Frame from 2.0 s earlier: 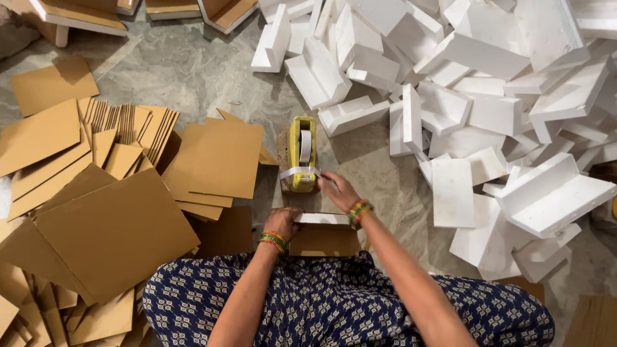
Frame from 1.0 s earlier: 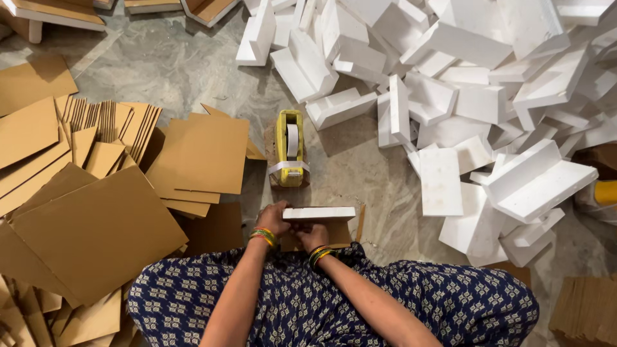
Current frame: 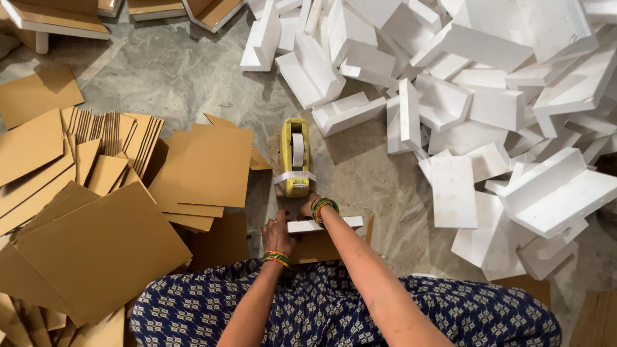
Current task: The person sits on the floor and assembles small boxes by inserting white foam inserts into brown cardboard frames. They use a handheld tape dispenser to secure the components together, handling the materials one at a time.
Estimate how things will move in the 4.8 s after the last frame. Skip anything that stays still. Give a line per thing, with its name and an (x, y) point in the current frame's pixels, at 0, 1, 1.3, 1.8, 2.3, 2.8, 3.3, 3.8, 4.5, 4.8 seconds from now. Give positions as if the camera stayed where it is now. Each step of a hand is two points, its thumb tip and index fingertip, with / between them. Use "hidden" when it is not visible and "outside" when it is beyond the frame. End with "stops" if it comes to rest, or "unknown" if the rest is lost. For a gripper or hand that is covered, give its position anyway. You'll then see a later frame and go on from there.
white foam corner piece with cardboard lining: (322, 237) (327, 224) (278, 240) (281, 237) (282, 238) (280, 238) (283, 233) (286, 232) (317, 237) (314, 238)
left hand: (297, 236)/(285, 214) (312, 227)/(299, 200) (302, 231)/(305, 215) (298, 226)/(305, 216) (305, 237)/(299, 213) (306, 232)/(300, 217) (310, 229)/(305, 212) (298, 225)/(300, 211) (292, 230)/(291, 213) (286, 228)/(290, 213)
right hand: (298, 217)/(301, 206) (338, 216)/(345, 207) (329, 203)/(330, 192) (312, 216)/(312, 211) (308, 239)/(309, 233) (311, 206)/(313, 204) (310, 216)/(313, 210) (315, 225)/(313, 212) (313, 199)/(322, 179) (300, 184)/(299, 182)

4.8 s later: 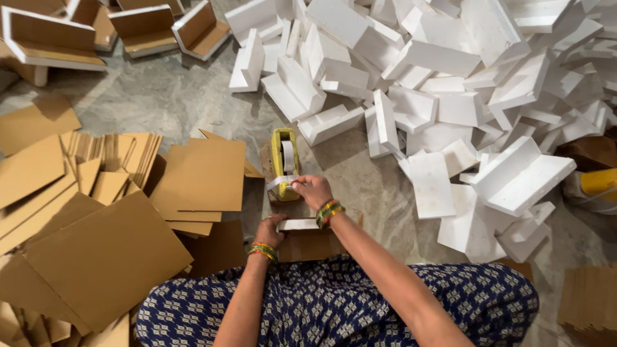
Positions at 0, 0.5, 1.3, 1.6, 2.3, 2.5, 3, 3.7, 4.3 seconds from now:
white foam corner piece with cardboard lining: (310, 238) (317, 237) (318, 234) (316, 239) (318, 241) (317, 241) (348, 236) hidden hidden
large brown cardboard sheet: (106, 260) (106, 260) (106, 260) (106, 260) (106, 260) (106, 260) (106, 260) (136, 255) (143, 250)
left hand: (283, 231)/(287, 215) (286, 231)/(291, 217) (292, 236)/(291, 218) (293, 238)/(290, 224) (297, 238)/(292, 220) (297, 240)/(293, 223) (292, 242)/(275, 228) (124, 243)/(77, 219) (117, 236)/(102, 220)
right hand: (294, 187)/(293, 185) (291, 241)/(293, 237) (300, 246)/(304, 237) (291, 207)/(294, 207) (295, 213)/(301, 213) (297, 209)/(302, 209) (361, 223)/(355, 209) (323, 126)/(316, 112) (326, 142)/(324, 138)

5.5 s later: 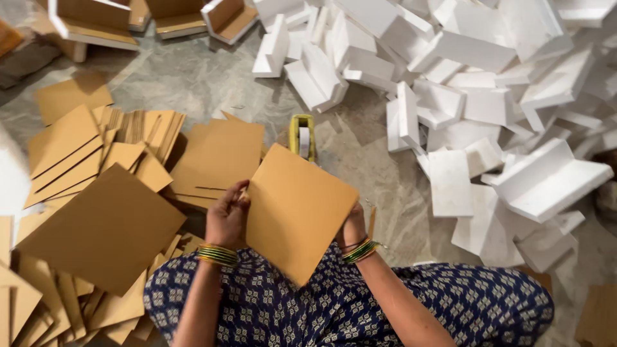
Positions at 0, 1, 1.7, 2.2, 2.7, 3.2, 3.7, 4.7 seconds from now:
white L-shaped foam piece: hidden (294, 198) (294, 198) (294, 198) (294, 198) (294, 198) (294, 198) (323, 218)
creased brown cardboard sheet: (299, 212) (301, 228) (310, 244) (305, 241) (304, 237) (331, 226) (283, 181) (310, 192)
left hand: (246, 199)/(243, 180) (285, 232)/(294, 200) (317, 255)/(304, 208) (312, 259)/(298, 214) (258, 241)/(258, 238) (149, 228)/(119, 215) (253, 204)/(253, 191) (275, 211)/(283, 198)
right hand: (332, 197)/(335, 178) (316, 217)/(322, 203) (320, 221)/(300, 219) (311, 243)/(306, 228) (342, 230)/(337, 224) (365, 219)/(360, 209) (335, 204)/(341, 195) (353, 216)/(351, 201)

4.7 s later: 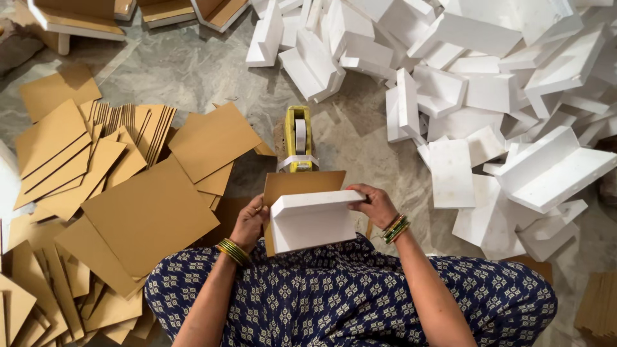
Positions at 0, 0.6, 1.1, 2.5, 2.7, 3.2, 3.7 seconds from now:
white L-shaped foam piece: (313, 219) (303, 211) (297, 205) (290, 198) (299, 219) (293, 196) (288, 187)
square brown cardboard sheet: (214, 143) (214, 143) (214, 143) (244, 135) (290, 168) (298, 221) (292, 212)
left hand: (268, 207)/(276, 193) (280, 220)/(278, 199) (284, 210)/(282, 196) (291, 200)/(294, 192) (291, 201)/(290, 190) (292, 206)/(294, 194) (289, 210)/(291, 190)
right hand: (349, 207)/(346, 192) (331, 211)/(342, 175) (316, 208)/(315, 194) (305, 149)/(304, 145) (330, 172)/(329, 165) (321, 210)/(317, 199) (310, 217)/(308, 189)

